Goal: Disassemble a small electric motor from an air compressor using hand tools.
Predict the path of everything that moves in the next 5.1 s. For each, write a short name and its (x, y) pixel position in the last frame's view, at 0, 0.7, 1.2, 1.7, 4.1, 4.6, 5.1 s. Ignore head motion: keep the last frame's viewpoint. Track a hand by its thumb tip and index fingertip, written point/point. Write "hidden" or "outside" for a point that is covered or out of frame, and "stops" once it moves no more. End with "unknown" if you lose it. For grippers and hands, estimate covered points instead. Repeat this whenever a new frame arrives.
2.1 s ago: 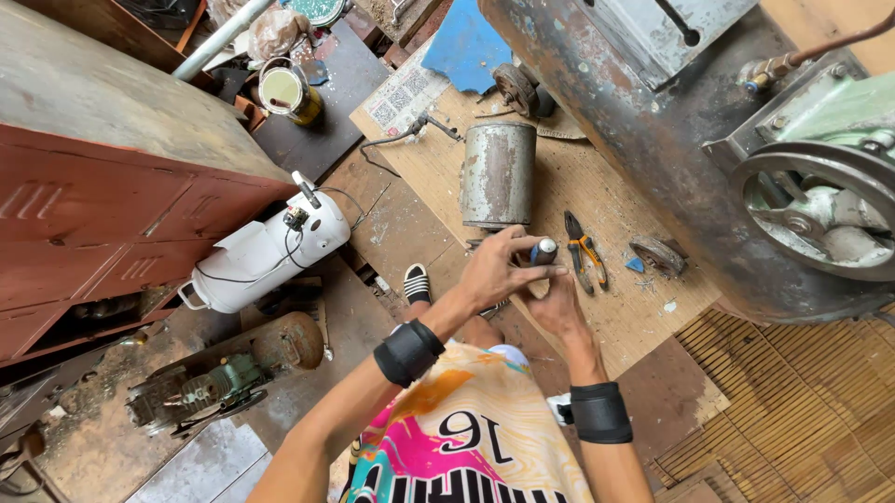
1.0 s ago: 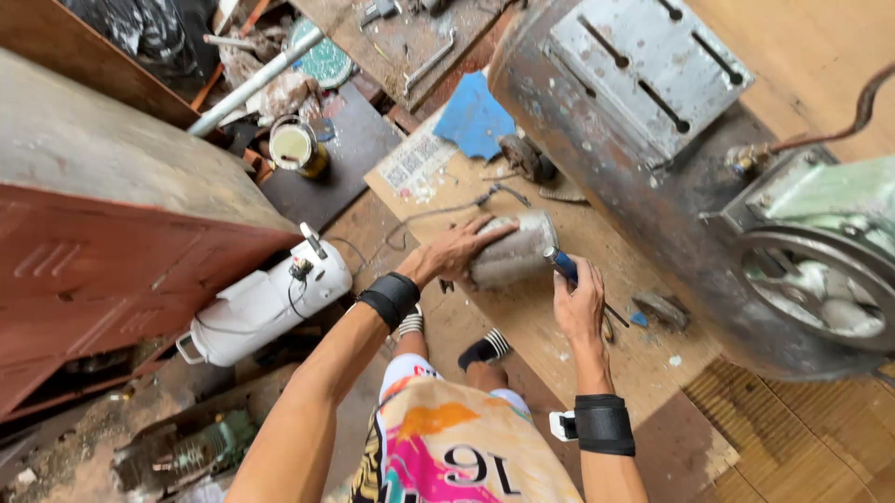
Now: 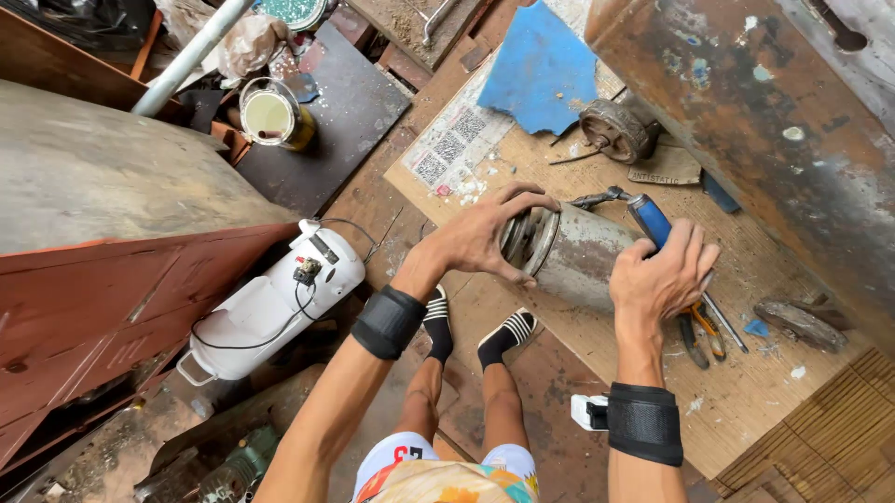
small grey electric motor with pulley: (580, 257) (579, 268) (574, 266) (573, 267) (545, 236) (551, 240) (544, 245)
blue-handled screwdriver: (671, 251) (679, 273) (673, 267) (671, 267) hidden hidden hidden
left hand: (531, 292)/(555, 206) (528, 293)/(507, 196) (536, 288)/(496, 205) (529, 288)/(499, 208) (546, 287)/(497, 220) stops
right hand: (652, 248)/(667, 237) (656, 270)/(664, 257) stops

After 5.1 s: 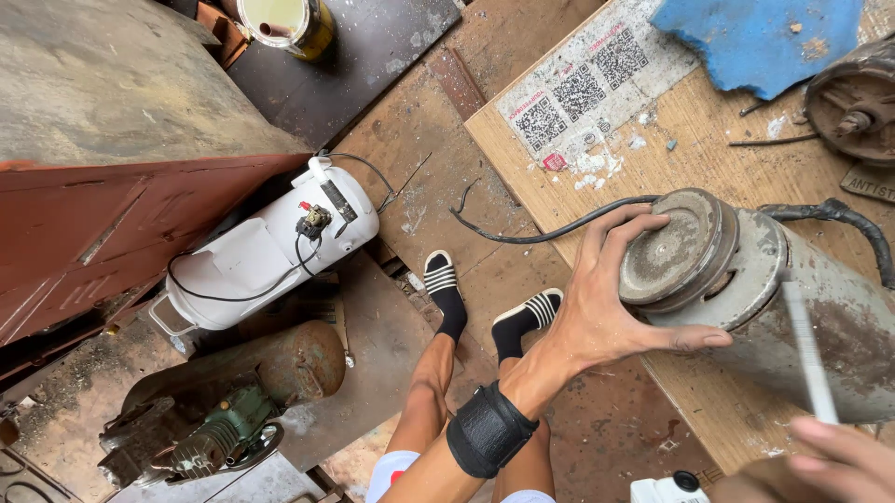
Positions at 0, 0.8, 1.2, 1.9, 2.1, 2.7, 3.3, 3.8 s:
small grey electric motor with pulley: (800, 314) (792, 323) (794, 322) (790, 328) (786, 329) (784, 329) (787, 327) (797, 325)
blue-handled screwdriver: hidden (637, 428) (657, 437) (675, 428) (651, 398) (660, 434) (628, 405) (619, 445)
left hand: (713, 350)/(657, 226) (688, 345)/(649, 232) (685, 351)/(649, 227) (674, 343)/(658, 234) (664, 324)/(652, 238) (665, 339)/(653, 233) (650, 301)/(644, 228) (675, 338)/(648, 228)

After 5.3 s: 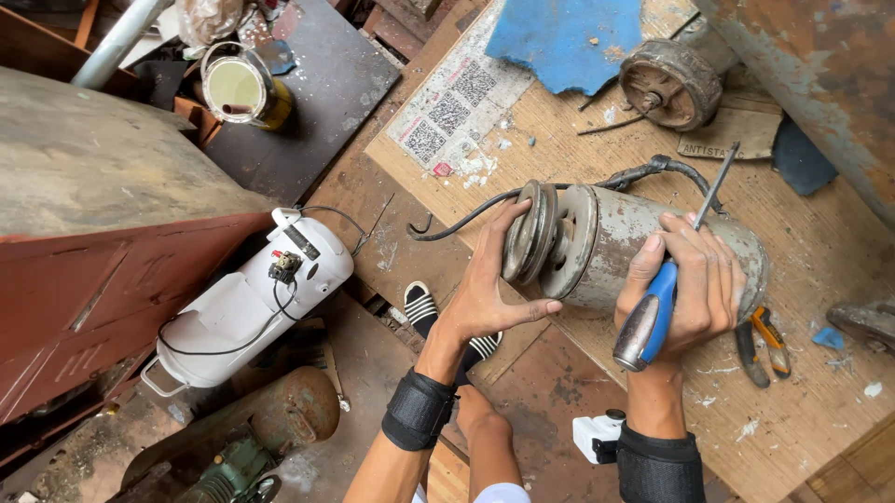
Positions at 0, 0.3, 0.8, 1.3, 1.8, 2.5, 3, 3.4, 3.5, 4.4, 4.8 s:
small grey electric motor with pulley: (636, 254) (635, 258) (636, 254) (641, 256) (631, 261) (616, 257) (614, 267) (637, 280) (637, 277) (643, 270) (650, 269)
blue-handled screwdriver: (668, 272) (665, 271) (663, 273) (665, 271) (665, 271) (705, 284) (697, 301) (671, 295) (671, 295) (678, 302) (691, 312)
left hand: (558, 312)/(523, 203) (565, 308)/(521, 200) (548, 278)/(515, 186) (551, 211)/(523, 173) (515, 281)/(487, 235) (514, 327)/(516, 282) (536, 349)/(511, 286) (535, 345)/(487, 249) (535, 342)/(493, 245) (528, 363)/(504, 245) (521, 370)/(518, 263)
right hand: (660, 240)/(661, 235) (659, 241)/(658, 235) (657, 240)/(657, 234) (659, 239)/(661, 235) (645, 242)/(644, 242) (691, 242)/(669, 221) (679, 252)/(664, 224) (655, 259)/(647, 254) (655, 259)/(648, 254) (662, 266)/(661, 263) (674, 297)/(676, 296)

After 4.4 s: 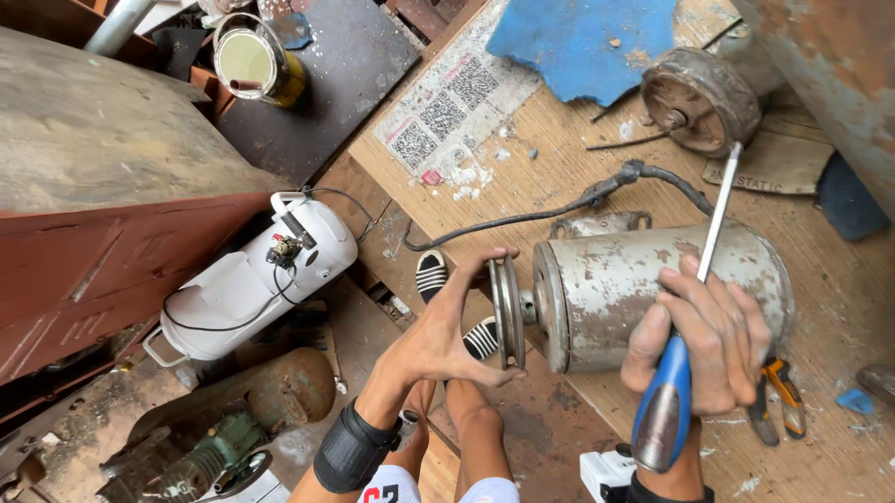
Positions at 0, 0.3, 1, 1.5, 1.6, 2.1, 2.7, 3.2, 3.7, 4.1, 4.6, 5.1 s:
small grey electric motor with pulley: (646, 300) (656, 299) (654, 301) (641, 296) (639, 294) (648, 295) (656, 296) (646, 289) (642, 289) (644, 296) (661, 280) (673, 289)
blue-handled screwdriver: (678, 342) (693, 353) (702, 360) (708, 358) (708, 358) (708, 357) (553, 444) (551, 426) (533, 428) (540, 433) (562, 476) (599, 445)
left hand: (511, 378)/(502, 251) (504, 383)/(513, 273) (502, 385)/(505, 272) (514, 385)/(497, 253) (515, 387)/(497, 253) (516, 388)/(499, 253) (503, 294)/(526, 245) (524, 287)/(525, 260) (530, 274)/(524, 255) (526, 269)/(529, 263) (560, 313)/(542, 256) (586, 357)/(558, 253)
right hand: (667, 300)/(666, 296) (676, 334)/(679, 332) (680, 344)/(686, 343) (690, 353)/(697, 339) (684, 346)/(696, 338) (678, 342)/(696, 335) (538, 443)/(558, 433) (525, 396)/(546, 384) (552, 445)/(534, 404) (531, 442)/(554, 385) (546, 443)/(560, 374) (592, 468)/(609, 410)

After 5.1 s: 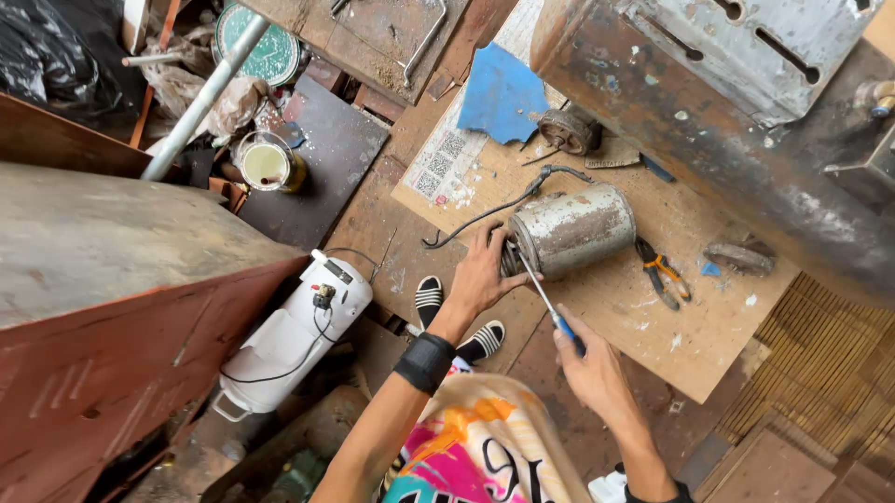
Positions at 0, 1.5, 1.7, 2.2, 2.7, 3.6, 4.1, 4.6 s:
small grey electric motor with pulley: (568, 232) (563, 217) (564, 214) (563, 212) (560, 217) (566, 215) (582, 212) (582, 212)
blue-handled screwdriver: (559, 321) (528, 308) (524, 301) (546, 302) (524, 301) (548, 301) (541, 282) (492, 236)
left hand: (539, 280)/(509, 233) (528, 271)/(498, 230) (528, 270)/(497, 228) (528, 267)/(496, 226) (529, 270)/(495, 231) (529, 266)/(500, 218) (542, 293)/(557, 260) (529, 224)/(503, 242)
right hand: (558, 330)/(561, 305) (520, 321)/(530, 300) (512, 320)/(525, 296) (539, 307)/(543, 294) (516, 313)/(521, 296) (541, 305)/(545, 295) (538, 280)/(553, 275) (640, 294)/(677, 251)

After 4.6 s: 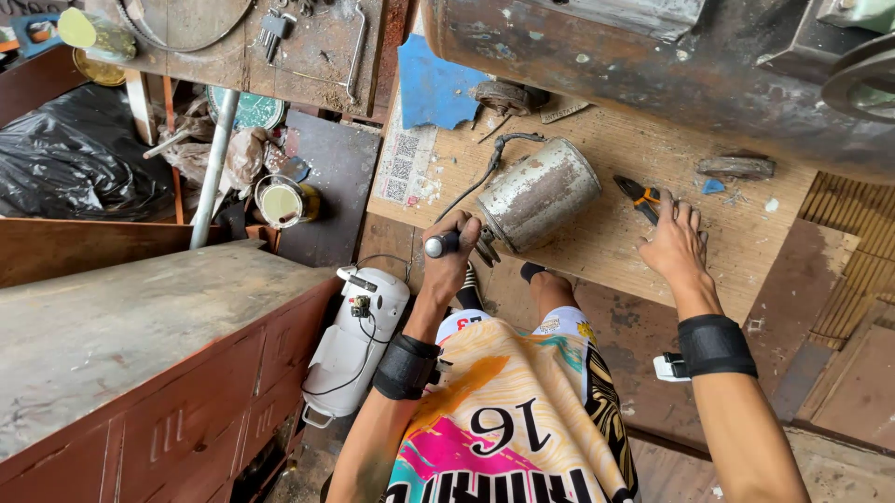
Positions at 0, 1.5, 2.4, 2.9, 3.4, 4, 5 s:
blue-handled screwdriver: (449, 242) (458, 235) (479, 234) (492, 234) (496, 236) (500, 237) (506, 233)
orange and black pliers: (647, 201) (484, 265) (508, 272) (538, 294) (535, 271) (559, 287) (558, 287)
left hand: (478, 221)/(463, 243) (491, 221)/(480, 238) (499, 255)/(490, 254) (506, 255)/(494, 239) (515, 253)/(513, 247) (521, 259)/(523, 252) (516, 251)/(521, 246)
right hand: (638, 245)/(666, 191) (506, 296)/(505, 242) (529, 286)/(536, 250) (547, 300)/(566, 273) (555, 302)/(567, 268) (559, 304)/(583, 282) (556, 298)/(578, 267)

